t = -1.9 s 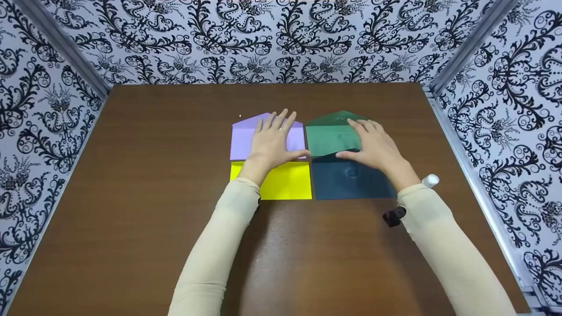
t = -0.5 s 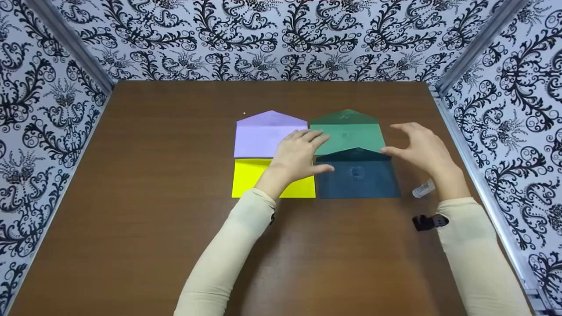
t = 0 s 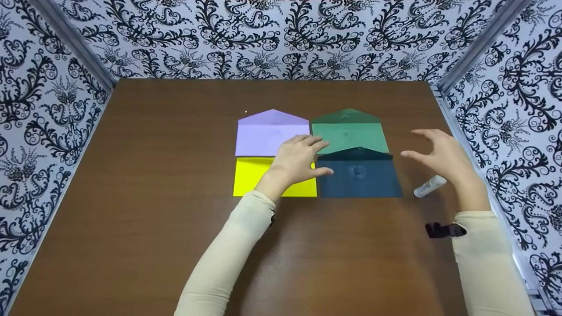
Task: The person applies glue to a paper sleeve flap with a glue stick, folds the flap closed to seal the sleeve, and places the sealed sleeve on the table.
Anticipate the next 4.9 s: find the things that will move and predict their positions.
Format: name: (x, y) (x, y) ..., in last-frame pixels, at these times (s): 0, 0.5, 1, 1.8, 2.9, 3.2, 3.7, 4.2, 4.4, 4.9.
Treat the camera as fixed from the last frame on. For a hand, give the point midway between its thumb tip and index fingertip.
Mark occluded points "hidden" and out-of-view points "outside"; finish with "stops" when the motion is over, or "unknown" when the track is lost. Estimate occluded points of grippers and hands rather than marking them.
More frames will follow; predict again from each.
white glue stick: (429, 186) (429, 186) (429, 186) (429, 186) (428, 184) (425, 179) (409, 168) (371, 165) (350, 169) (325, 184)
translucent glue stick cap: (440, 180) (440, 180) (440, 180) (440, 180) (439, 179) (436, 172) (419, 160) (376, 155) (352, 159) (323, 175)
left hand: (332, 160) (327, 162) (323, 165) (323, 172) (328, 176) (328, 174) (326, 166) (323, 164) (322, 164) (321, 171)
right hand: (409, 144) (437, 151) (446, 166) (436, 186) (426, 188) (422, 182) (407, 172) (370, 170) (349, 174) (323, 189)

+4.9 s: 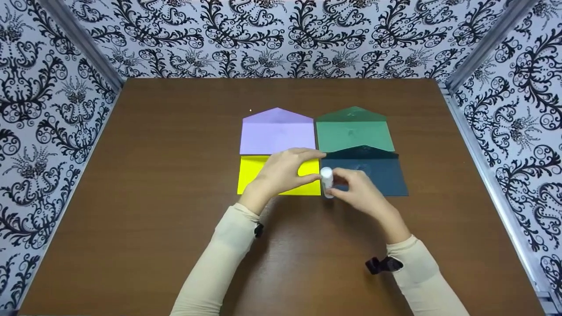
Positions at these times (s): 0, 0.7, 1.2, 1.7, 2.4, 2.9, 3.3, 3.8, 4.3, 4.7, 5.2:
white glue stick: (328, 183) (318, 186) (317, 184) (317, 183) (314, 183) (314, 182) (314, 179) (314, 175) stops
translucent glue stick cap: (327, 173) (307, 178) (304, 176) (302, 176) (299, 175) (298, 175) (298, 171) (297, 167) stops
left hand: (325, 169) (318, 180) (309, 182) (306, 181) (302, 180) (302, 180) (300, 176) (299, 172) stops

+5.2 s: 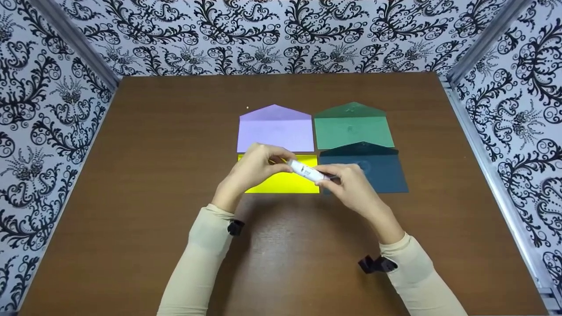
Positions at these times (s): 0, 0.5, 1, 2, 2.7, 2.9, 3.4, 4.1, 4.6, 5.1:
white glue stick: (308, 172) (353, 168) (350, 166) (341, 166) (340, 167) (340, 167) (336, 167) (332, 168) (328, 168) (326, 167)
translucent glue stick cap: (292, 163) (222, 135) (219, 145) (211, 164) stops
left hand: (296, 169) (226, 140) (221, 149) (213, 164) (214, 169) (214, 170) (215, 165) (232, 155) (249, 153) (267, 163)
right hand: (316, 179) (359, 178) (357, 174) (348, 176) (346, 177) (345, 177) (343, 177) (338, 177) (335, 177) (332, 176)

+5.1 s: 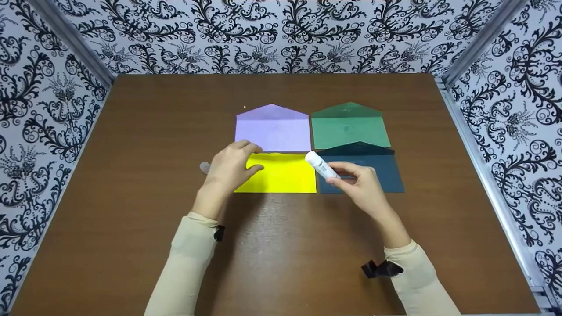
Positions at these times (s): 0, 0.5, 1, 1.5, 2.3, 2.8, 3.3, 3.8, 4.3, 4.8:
white glue stick: (322, 167) (317, 167) (313, 167) (310, 166) (307, 166) (306, 166) (304, 163) (304, 164) stops
left hand: (263, 163) (272, 170) (280, 173) (292, 169) (303, 166) stops
right hand: (328, 176) (323, 176) (320, 176) (317, 176) stops

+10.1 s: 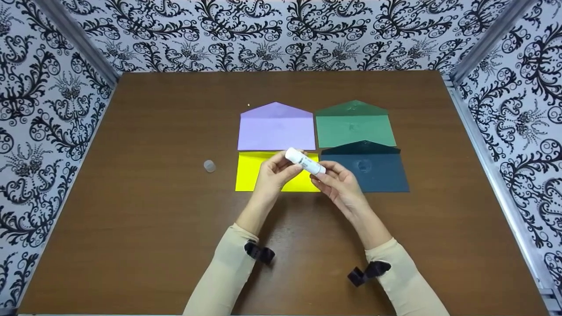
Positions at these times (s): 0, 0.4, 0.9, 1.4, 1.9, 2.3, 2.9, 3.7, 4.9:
white glue stick: (306, 162) (305, 162) (304, 162) (304, 163) (305, 164) (305, 163) (304, 161) (305, 157) (313, 141)
left hand: (303, 161) (304, 161) (304, 161) (304, 161) (303, 162) (305, 161) (304, 159) (293, 156) (266, 132)
right hand: (318, 172) (320, 173) (319, 173) (319, 173) (319, 172) (320, 171) (320, 168) (322, 164) (329, 149)

